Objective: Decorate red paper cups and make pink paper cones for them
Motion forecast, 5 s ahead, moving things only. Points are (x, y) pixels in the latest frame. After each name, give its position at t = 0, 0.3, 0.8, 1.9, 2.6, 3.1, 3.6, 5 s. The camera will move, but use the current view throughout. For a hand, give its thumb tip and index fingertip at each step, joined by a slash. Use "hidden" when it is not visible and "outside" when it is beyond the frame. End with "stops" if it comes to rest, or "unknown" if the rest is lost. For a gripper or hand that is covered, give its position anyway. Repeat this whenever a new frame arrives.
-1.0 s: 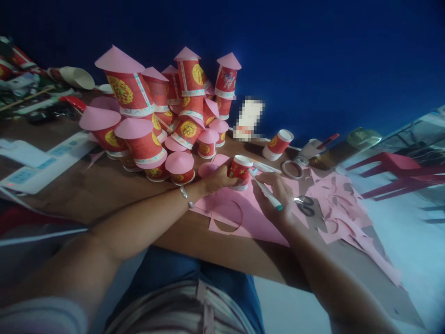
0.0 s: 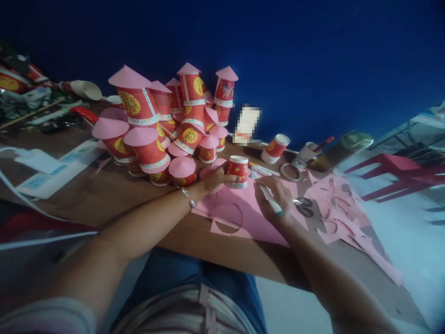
white marker with green end: (270, 199) (258, 185) (259, 184) (266, 201) (261, 201) (260, 199) (257, 201) (268, 196)
left hand: (244, 179)/(245, 170) (241, 175)/(247, 163) (244, 177)/(243, 162) (246, 182)/(242, 167) (252, 190)/(244, 171) (250, 189)/(243, 172) (250, 188)/(243, 169) (248, 185)/(246, 173)
right hand: (258, 185)/(256, 183) (252, 184)/(250, 173) (246, 186)/(252, 169) (253, 189)/(250, 179) (251, 191)/(249, 187) (251, 189)/(249, 184) (249, 191)/(244, 188) (257, 185)/(254, 181)

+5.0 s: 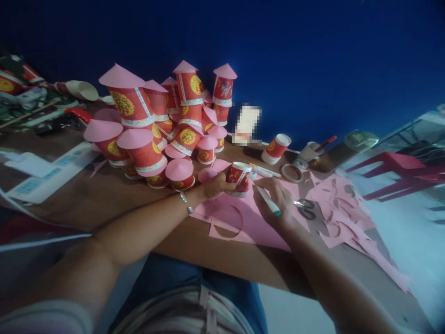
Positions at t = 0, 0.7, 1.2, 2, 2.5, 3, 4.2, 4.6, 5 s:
white marker with green end: (268, 200) (269, 200) (266, 207) (252, 207) (255, 205) (261, 203) (265, 204) (258, 210) (255, 208)
right hand: (257, 188)/(253, 184) (256, 188)/(254, 187) (253, 193)/(250, 191) (244, 197)/(240, 192) (246, 195)/(243, 191) (251, 191)/(247, 190) (253, 192)/(250, 189) (247, 198)/(244, 194) (246, 197)/(243, 193)

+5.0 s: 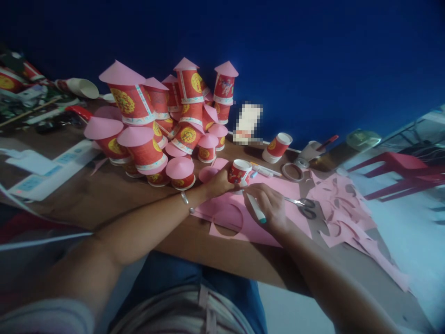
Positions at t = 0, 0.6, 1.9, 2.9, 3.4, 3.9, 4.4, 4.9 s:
white marker with green end: (256, 207) (258, 206) (266, 202) (264, 204) (261, 205) (265, 197) (259, 201) (257, 205)
left hand: (250, 189)/(241, 169) (247, 188)/(243, 169) (244, 185)/(248, 173) (246, 188)/(244, 172) (246, 188)/(244, 173) (241, 179)/(248, 165) stops
right hand: (246, 196)/(243, 192) (248, 195)/(245, 190) (255, 190)/(252, 188) (254, 193)/(249, 189) (251, 194)/(247, 193) (255, 189)/(252, 181) (250, 194)/(247, 186) (247, 196)/(244, 188)

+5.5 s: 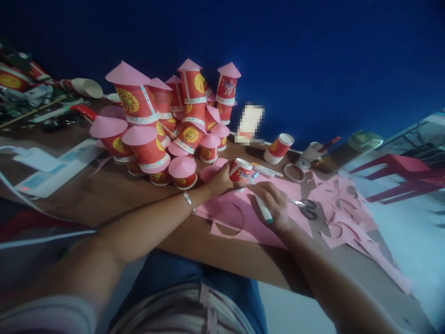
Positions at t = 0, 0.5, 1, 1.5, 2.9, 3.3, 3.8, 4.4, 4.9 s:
white marker with green end: (262, 205) (258, 203) (257, 201) (258, 202) (258, 198) (255, 199) (254, 205) (272, 178) (280, 184)
right hand: (250, 195)/(248, 187) (248, 194)/(246, 191) (249, 194)/(246, 189) (249, 193)/(248, 188) (250, 191)/(247, 188) (248, 193)/(244, 191) (246, 196)/(242, 193) (269, 175)/(267, 178) (271, 177)/(269, 179)

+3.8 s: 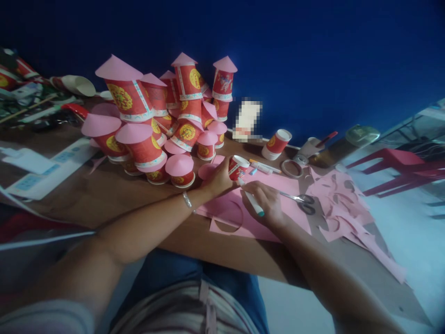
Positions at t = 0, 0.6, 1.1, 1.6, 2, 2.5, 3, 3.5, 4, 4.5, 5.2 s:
white marker with green end: (253, 201) (271, 175) (279, 180) (267, 198) (263, 196) (265, 196) (269, 199) (262, 206) (262, 206) (261, 201) (260, 201)
left hand: (244, 181)/(238, 161) (249, 177)/(239, 162) (241, 171)/(244, 165) (244, 182)/(243, 166) (248, 184)/(243, 167) (247, 183)/(242, 167) (244, 181)/(243, 168) (238, 170)/(239, 164) (238, 171)/(238, 165) (239, 173)/(241, 166) (239, 174)/(241, 168)
right hand: (244, 193)/(241, 190) (267, 171)/(265, 175) (269, 173)/(268, 175) (257, 188)/(254, 185) (254, 188)/(251, 186) (257, 188)/(253, 185) (257, 188)/(256, 188) (251, 194)/(250, 199) (251, 194)/(250, 197) stops

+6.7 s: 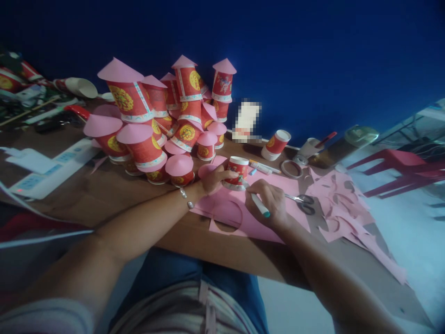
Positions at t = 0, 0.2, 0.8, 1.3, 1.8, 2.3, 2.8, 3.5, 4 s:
red paper cup: (236, 173) (236, 172) (237, 172) (236, 172) (236, 172) (236, 172) (237, 173) (241, 181) (239, 190)
white marker with green end: (259, 203) (257, 204) (259, 207) (262, 206) (265, 203) (266, 203) (262, 204) (266, 171) (254, 164)
left hand: (239, 175)/(240, 169) (239, 175)/(240, 168) (239, 174)/(240, 168) (238, 174)/(239, 168) (238, 174)/(241, 168) (236, 172)/(241, 165) (236, 175)/(242, 167) (244, 189)/(250, 171) (238, 167)/(247, 173)
right hand: (248, 191)/(247, 195) (248, 191)/(247, 195) (249, 193)/(248, 198) (251, 193)/(250, 199) (254, 190)/(251, 194) (257, 189)/(254, 193) (252, 190)/(250, 195) (263, 175)/(255, 169) (255, 173)/(247, 171)

